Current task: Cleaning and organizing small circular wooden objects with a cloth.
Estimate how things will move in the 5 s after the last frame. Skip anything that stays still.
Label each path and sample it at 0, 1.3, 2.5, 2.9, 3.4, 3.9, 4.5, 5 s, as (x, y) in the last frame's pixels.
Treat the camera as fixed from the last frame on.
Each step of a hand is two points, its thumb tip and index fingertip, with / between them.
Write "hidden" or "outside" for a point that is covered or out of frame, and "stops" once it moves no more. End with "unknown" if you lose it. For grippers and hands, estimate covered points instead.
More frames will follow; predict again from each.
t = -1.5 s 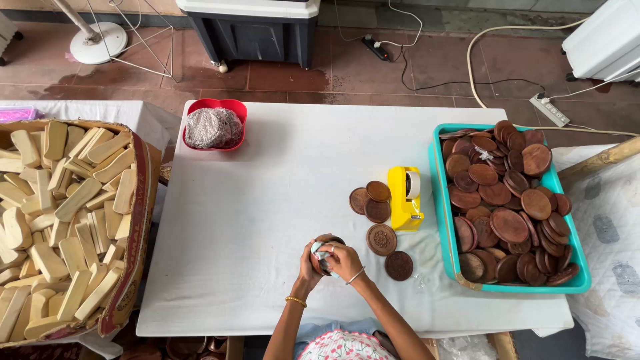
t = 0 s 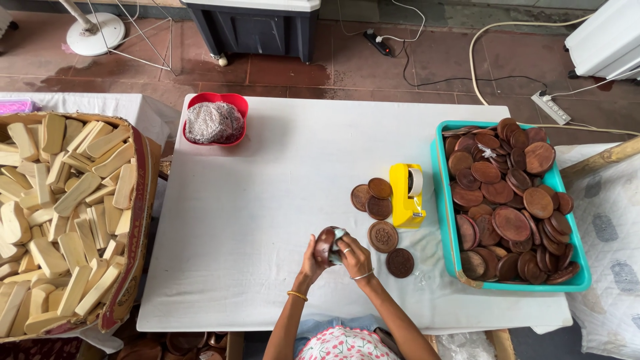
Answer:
round dark wooden coaster holder: (328, 246) (326, 241) (316, 244) (307, 242) (323, 253) (336, 245) (343, 250) (326, 257)
floral cloth: (338, 247) (334, 256) (311, 247) (346, 227) (327, 251) (336, 249) (334, 252) (333, 255)
left hand: (311, 235)/(333, 234) (310, 233)/(326, 229) (315, 241)/(316, 227) (286, 237)/(302, 228) (311, 247)/(320, 241) (316, 264)/(299, 247) (316, 263)/(299, 246) (338, 276)/(320, 233)
right hand: (342, 247)/(340, 239) (332, 248)/(328, 246) (315, 249)/(321, 229) (348, 235)/(352, 222) (316, 258)/(327, 251) (331, 267)/(330, 252) (325, 262)/(330, 251) (323, 238)/(320, 242)

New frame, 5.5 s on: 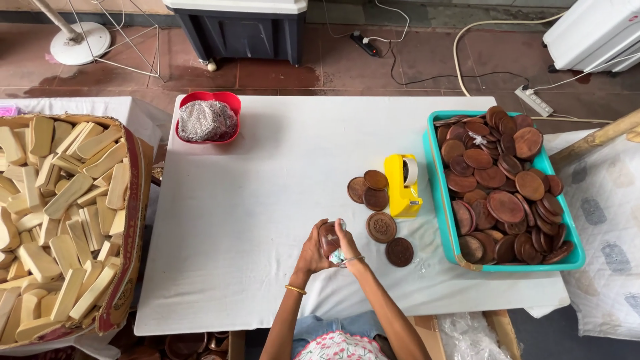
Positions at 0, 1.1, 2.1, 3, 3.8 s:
floral cloth: (339, 250) (319, 246) (340, 254) (326, 239) (318, 244)
left hand: (345, 264)/(327, 219) (308, 232)/(321, 228) (332, 270)/(323, 245) (327, 257)/(319, 245) (333, 256)/(332, 242)
right hand: (338, 219)/(326, 228) (311, 246)/(319, 249) (343, 232)/(341, 235) (317, 227)/(324, 228) (310, 234)/(315, 226)

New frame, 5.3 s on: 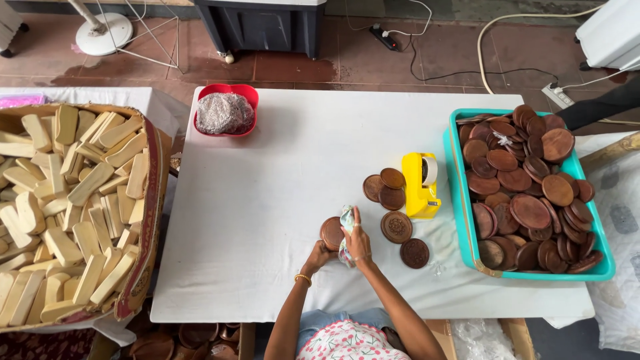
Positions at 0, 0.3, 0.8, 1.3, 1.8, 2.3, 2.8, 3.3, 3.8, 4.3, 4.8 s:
round dark wooden coaster holder: (335, 233) (336, 238) (339, 233) (336, 236) (342, 234) (348, 233) (343, 238) (348, 240) (334, 230) (338, 236) (333, 228)
floral cloth: (347, 232) (333, 234) (342, 230) (332, 235) (356, 234) (342, 234) (340, 238) (359, 239) (343, 232) (340, 252) (339, 246)
left hand: (341, 252)/(343, 246) (341, 249)/(341, 234) (346, 255)/(345, 246) (347, 257)/(346, 247) (342, 255)/(339, 247) (339, 251)/(340, 250) (333, 248)/(333, 249) (338, 252)/(339, 232) (316, 220)/(333, 208) (322, 227)/(343, 224) (312, 224)/(336, 218)
right hand: (341, 226)/(353, 207) (322, 241)/(320, 228) (339, 217)/(344, 214) (315, 225)/(327, 228) (356, 217)/(359, 219) (335, 217)/(342, 215) (326, 235)/(332, 229) (360, 214)/(355, 223) (346, 220)/(353, 215) (333, 239)/(341, 241) (334, 253)/(341, 237)

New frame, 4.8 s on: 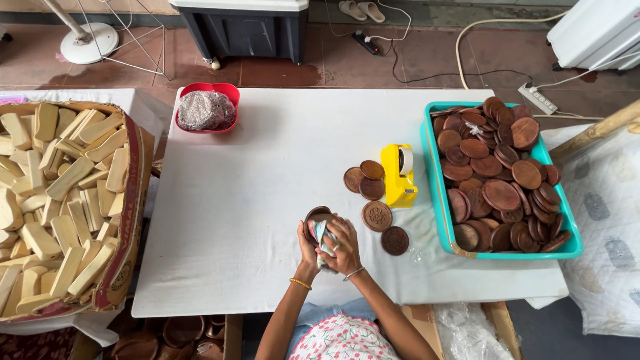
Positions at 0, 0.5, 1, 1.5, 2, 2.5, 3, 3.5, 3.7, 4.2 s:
round dark wooden coaster holder: (319, 226) (330, 241) (329, 238) (329, 237) (318, 234) (321, 233) (322, 238) (317, 235) (317, 234) (323, 234)
floral cloth: (324, 241) (343, 247) (340, 241) (342, 245) (330, 236) (318, 247) (326, 253) (334, 229) (331, 225) (333, 250)
left hand: (298, 222)/(322, 216) (315, 227)/(332, 225) (314, 227)/(327, 224) (317, 222)/(333, 224) (303, 220)/(324, 216) (303, 221)/(325, 216) (309, 222)/(331, 226) (299, 223)/(321, 222) (298, 220)/(319, 216) (309, 223)/(329, 222)
right hand: (320, 248)/(326, 232) (346, 226)/(351, 221) (339, 232)/(344, 217) (342, 228)/(349, 226) (322, 245)/(328, 227) (317, 237)/(321, 240) (328, 271)/(332, 250) (334, 227)/(337, 222) (335, 235)/(330, 226) (331, 249)/(331, 242)

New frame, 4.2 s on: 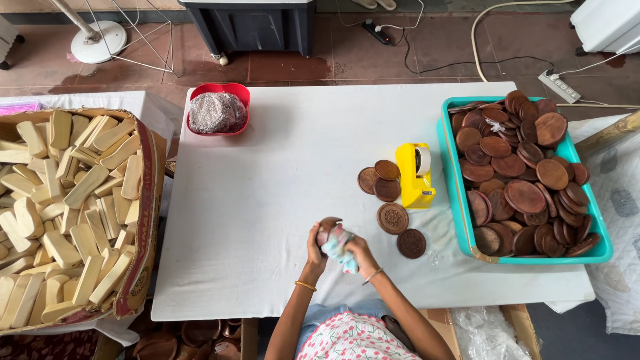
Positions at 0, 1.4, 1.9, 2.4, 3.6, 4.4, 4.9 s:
floral cloth: (340, 249) (327, 235) (331, 234) (331, 233) (330, 229) (332, 237) (325, 231)
right hand: (338, 248)/(338, 241) (327, 234)/(333, 220) (339, 233)/(328, 227) (331, 238)/(339, 229) (328, 235)/(332, 223) (330, 241)/(331, 233) (327, 233)/(329, 223)

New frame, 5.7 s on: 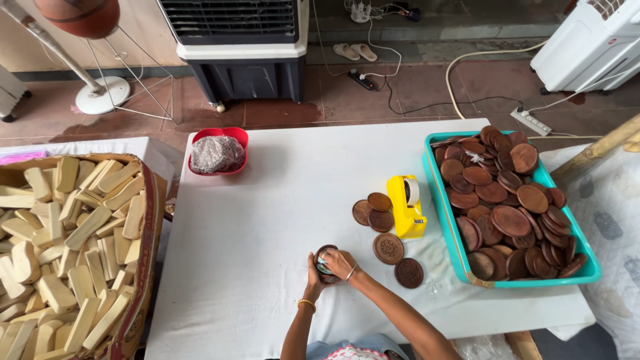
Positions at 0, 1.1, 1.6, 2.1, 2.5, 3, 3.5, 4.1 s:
floral cloth: (323, 263) (329, 268) (322, 277) (346, 269) (333, 267) (333, 276) (333, 265) (338, 265)
left hand: (310, 251)/(329, 253) (313, 253)/(331, 252) (309, 256)/(327, 255) (320, 254)/(346, 259) (319, 261)/(335, 259) (320, 251)/(341, 248) (316, 250)/(337, 251) (319, 247)/(336, 245)
right hand: (325, 262)/(322, 255) (328, 255)/(332, 250) (327, 275)/(320, 265) (341, 265)/(340, 252) (331, 272)/(333, 257) (334, 278)/(331, 265) (335, 270)/(332, 255) (336, 267)/(336, 257)

